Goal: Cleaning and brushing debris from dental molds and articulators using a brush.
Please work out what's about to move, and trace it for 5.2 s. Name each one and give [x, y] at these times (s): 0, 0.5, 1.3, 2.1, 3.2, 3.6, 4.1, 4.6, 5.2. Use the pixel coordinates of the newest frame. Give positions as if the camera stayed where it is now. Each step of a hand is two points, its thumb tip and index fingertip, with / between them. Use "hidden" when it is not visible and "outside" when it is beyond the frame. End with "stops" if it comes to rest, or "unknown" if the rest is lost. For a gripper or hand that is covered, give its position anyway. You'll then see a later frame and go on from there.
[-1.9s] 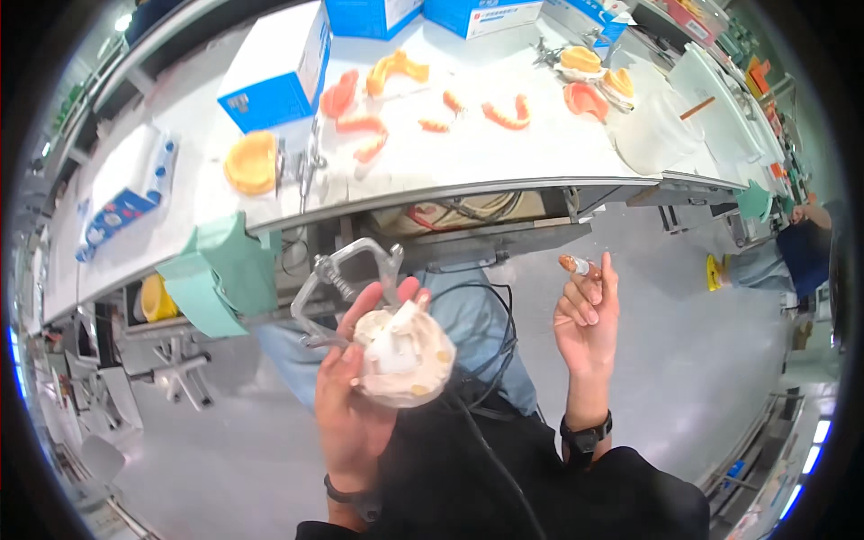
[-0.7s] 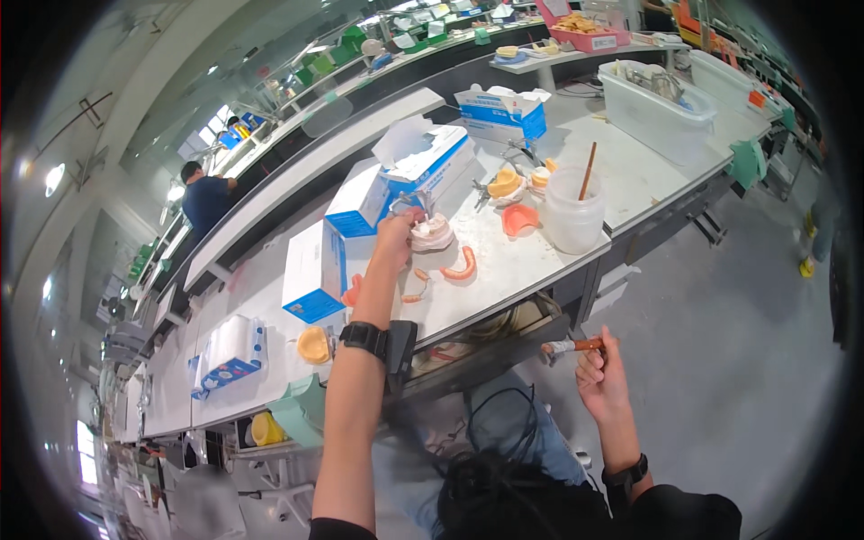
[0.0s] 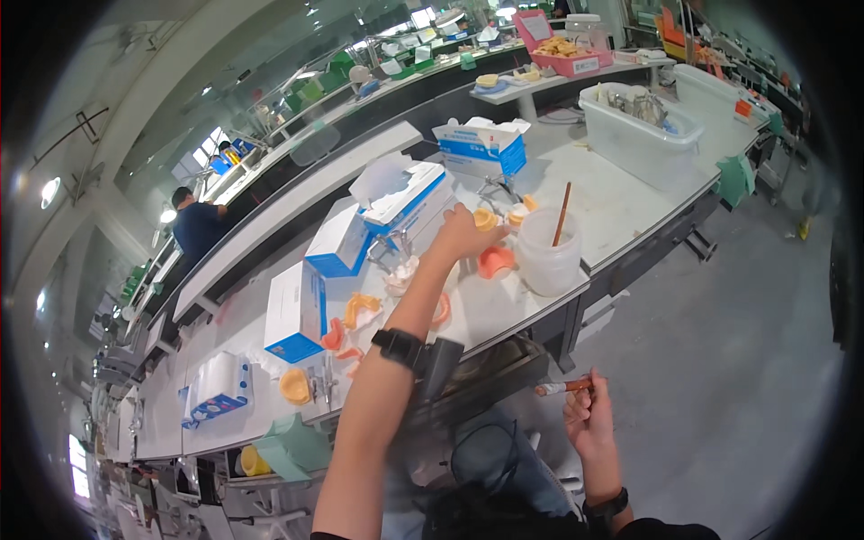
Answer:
wooden brush with foil-wrapped ferrule: [572, 385] [578, 382] [624, 242] [552, 216] [550, 223] [547, 222] [585, 248] [514, 390] [513, 402]
yellow upper-jaw cast on metal articulator: [485, 219] [463, 198] [386, 442] [380, 475] [384, 476] [383, 478] [385, 473] [393, 475] [406, 476]
left hand: [499, 231]/[464, 208] [483, 214]/[453, 186] [379, 476]/[386, 421] [366, 495]/[377, 454] [361, 466]/[385, 449] [352, 468]/[382, 451] [361, 461]/[386, 449] [375, 463]/[405, 456] [380, 464]/[419, 448]
right hand: [598, 371]/[588, 384] [599, 372]/[588, 387] [668, 251]/[657, 251] [550, 200]/[560, 207] [547, 206]/[560, 213] [548, 194]/[557, 202] [653, 255]/[633, 247] [577, 377]/[560, 387] [565, 411]/[547, 408]

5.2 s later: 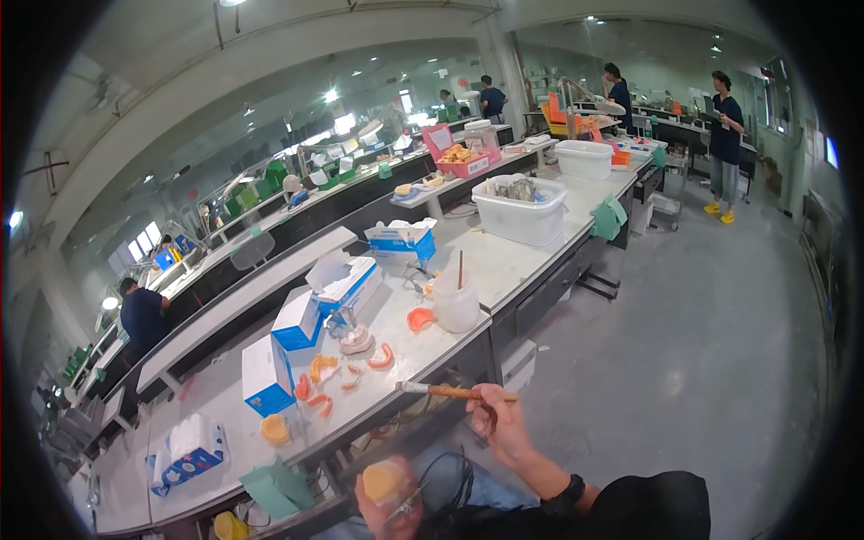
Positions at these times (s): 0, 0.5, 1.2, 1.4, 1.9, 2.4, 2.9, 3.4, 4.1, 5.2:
wooden brush with foil-wrapped ferrule: [452, 391] [464, 393] [446, 444] [436, 447] [432, 461] [418, 483] [428, 460] [416, 484] [401, 515] [420, 499]
yellow upper-jaw cast on metal articulator: [385, 481] [357, 475] [341, 489] [344, 493] [334, 498] [328, 498] [332, 496] [334, 492] [345, 492] [350, 489]
left hand: [360, 475]/[390, 459] [323, 477]/[348, 448] [305, 482]/[329, 452] [304, 483]/[332, 458] [307, 497]/[323, 470] [310, 510]/[316, 469] [315, 507]/[325, 467] [320, 503]/[322, 469] [308, 489]/[329, 464] [304, 485]/[339, 460]
right hand: [491, 388]/[478, 392] [509, 387]/[494, 390] [473, 433]/[461, 423] [458, 445]/[449, 435] [454, 472]/[452, 454] [424, 504]/[436, 486] [436, 479]/[453, 473] [433, 508]/[433, 490] [409, 527]/[413, 515] [427, 510]/[423, 499]

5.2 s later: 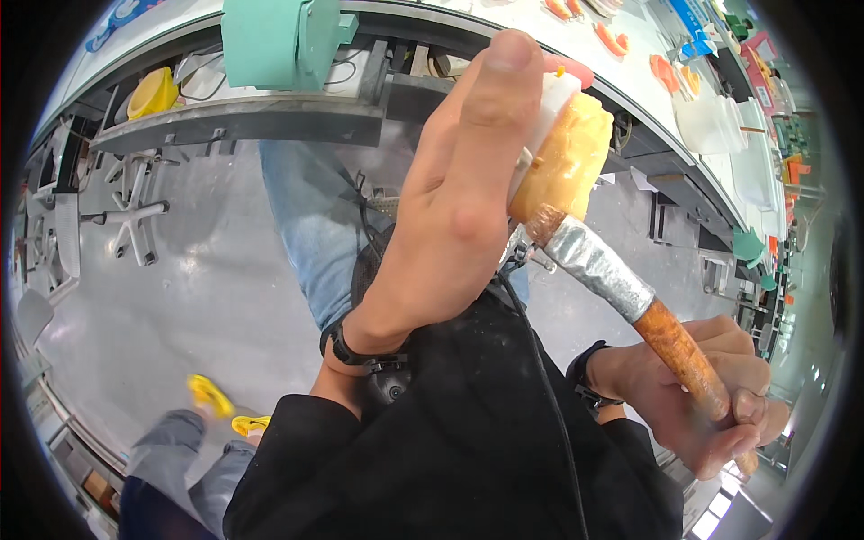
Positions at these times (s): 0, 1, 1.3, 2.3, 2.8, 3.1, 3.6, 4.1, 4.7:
wooden brush with foil-wrapped ferrule: [653, 321] [675, 297] [653, 294] [624, 269] [631, 240] [616, 270] [612, 263] [642, 289] [622, 300]
yellow upper-jaw cast on metal articulator: [562, 155] [543, 138] [517, 132] [534, 149] [457, 125] [470, 116] [496, 114] [520, 108] [425, 131]
left hand: [475, 31]/[575, 78] [424, 39]/[580, 67] [410, 33]/[565, 46] [325, 75]/outside [316, 52]/outside [377, 44]/[504, 1] [443, 35]/outside [478, 68]/[570, 15] [315, 10]/outside
right hand: [749, 443]/[749, 410] [755, 411]/[766, 357] [755, 443]/[758, 374] [739, 332]/[725, 280] [729, 327]/[695, 293] [736, 342]/[710, 309] [729, 408]/[731, 336] [739, 376]/[730, 336] [699, 366]/[723, 325]

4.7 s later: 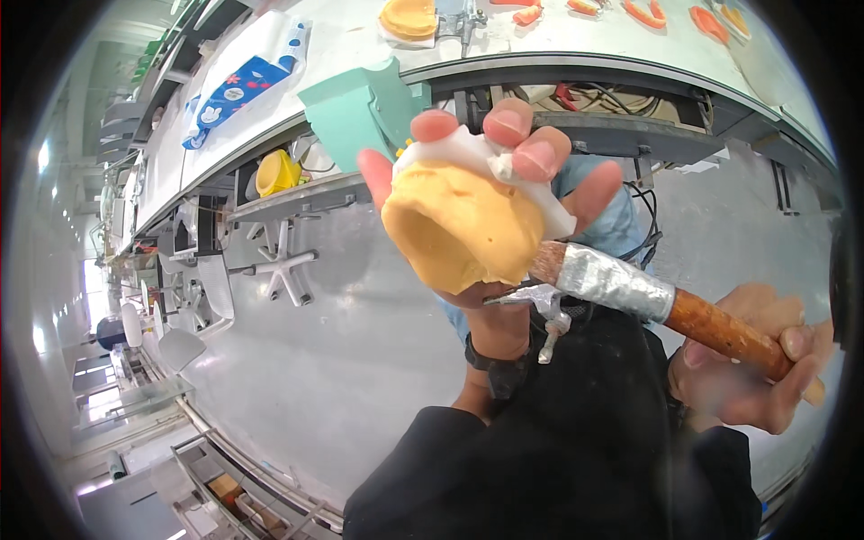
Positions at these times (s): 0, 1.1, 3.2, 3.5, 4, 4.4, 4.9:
wooden brush with foil-wrapped ferrule: [690, 315] [713, 319] [744, 267] [740, 268] [724, 220] [715, 208] [717, 228]
yellow upper-jaw cast on metal articulator: [463, 223] [503, 267] [610, 290] [602, 282] [582, 224] [573, 209] [570, 206]
left hand: [364, 150]/[417, 63] [367, 202]/[475, 180] [473, 287]/[606, 218] [481, 254]/[608, 212] [486, 155]/[578, 147] [474, 138]/[566, 138] [490, 132]/[569, 137]
right hand: [766, 384]/[797, 331] [736, 343]/[818, 343] [825, 254]/[805, 230] [831, 258]/[813, 238] [827, 254]/[794, 222] [821, 250]/[802, 224] [830, 254]/[802, 234]

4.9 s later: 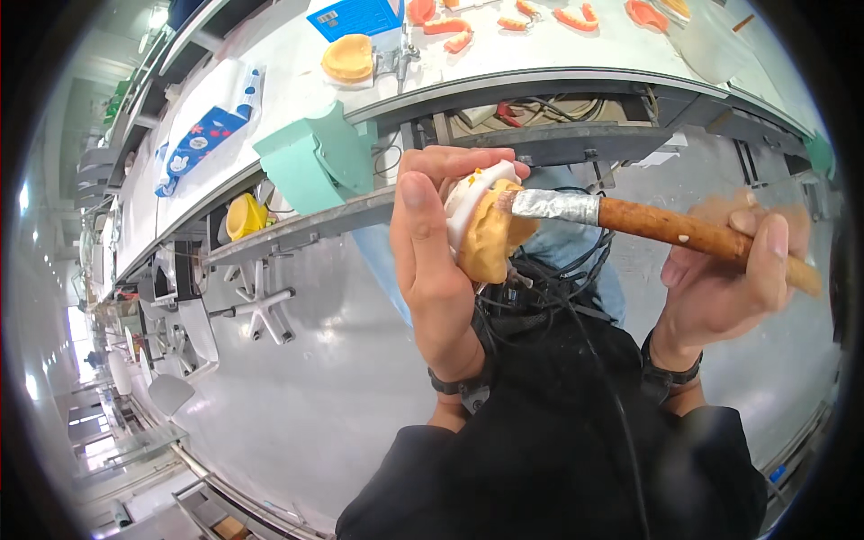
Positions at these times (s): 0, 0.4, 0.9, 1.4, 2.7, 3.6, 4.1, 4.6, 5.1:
wooden brush with foil-wrapped ferrule: [648, 221] [661, 224] [656, 237] [624, 268] [619, 273] [593, 323] [629, 267] [677, 173] [680, 153]
yellow upper-jaw cast on metal articulator: [491, 227] [475, 214] [485, 199] [506, 201] [460, 215] [454, 248] [431, 237] [449, 166] [260, 58]
left hand: [406, 173]/[487, 162] [385, 162]/[473, 142] [401, 160]/[468, 134] [401, 167]/[473, 134] [315, 250]/[386, 156] [307, 225]/[390, 177] [360, 173]/[387, 162] [395, 147]/[454, 112] [229, 49]/[268, 32]
right hand: [781, 219]/[747, 207] [778, 226]/[746, 223] [781, 280]/[768, 227] [741, 335]/[728, 293] [768, 363]/[738, 297] [711, 426]/[728, 347] [759, 290]/[749, 251] [748, 173]/[724, 178] [732, 148]/[712, 152]

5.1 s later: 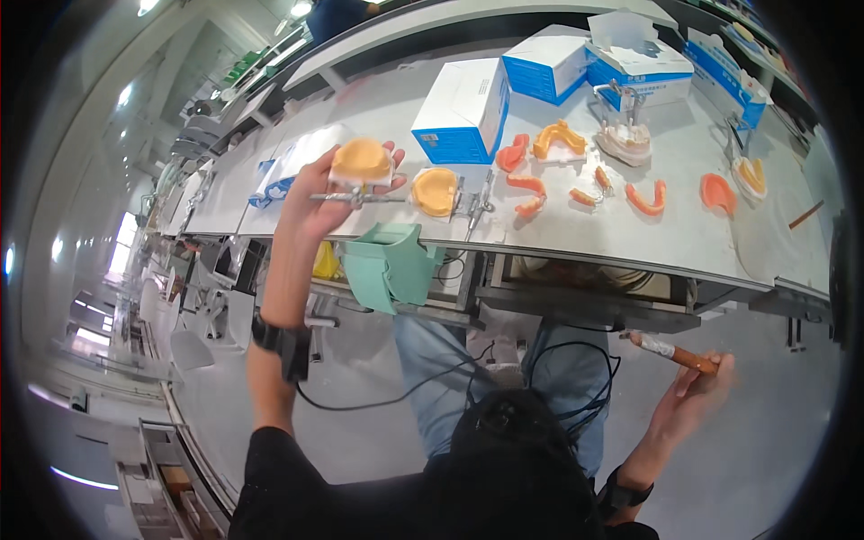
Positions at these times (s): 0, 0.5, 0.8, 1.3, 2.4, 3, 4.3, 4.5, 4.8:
wooden brush with foil-wrapped ferrule: [682, 356] [702, 355] [748, 349] [753, 371] [806, 233] [795, 222] [650, 348] [629, 365] [634, 360]
yellow upper-jaw cast on metal articulator: [362, 162] [377, 172] [393, 168] stops
yellow U-shaped lower-jaw cast on metal articulator: [751, 177] [751, 177] [751, 177] [751, 177] [644, 304] [533, 430] [479, 400] [480, 404] [460, 376]
left hand: [336, 148]/[373, 140] [362, 157]/[377, 154] [362, 98]/[365, 99] [723, 148]/[700, 120] [520, 131]/[568, 164] [514, 358]/[539, 363] [456, 393]/[472, 356] [452, 401]/[471, 360] [411, 387]/[432, 379]
right hand: [735, 359]/[714, 360] [744, 374]/[727, 371] [774, 380]/[761, 363] [774, 396]/[764, 383] [797, 224]/[797, 232] [805, 200]/[801, 221] [711, 389]/[690, 367] [690, 397]/[668, 381] [686, 390]/[657, 378]

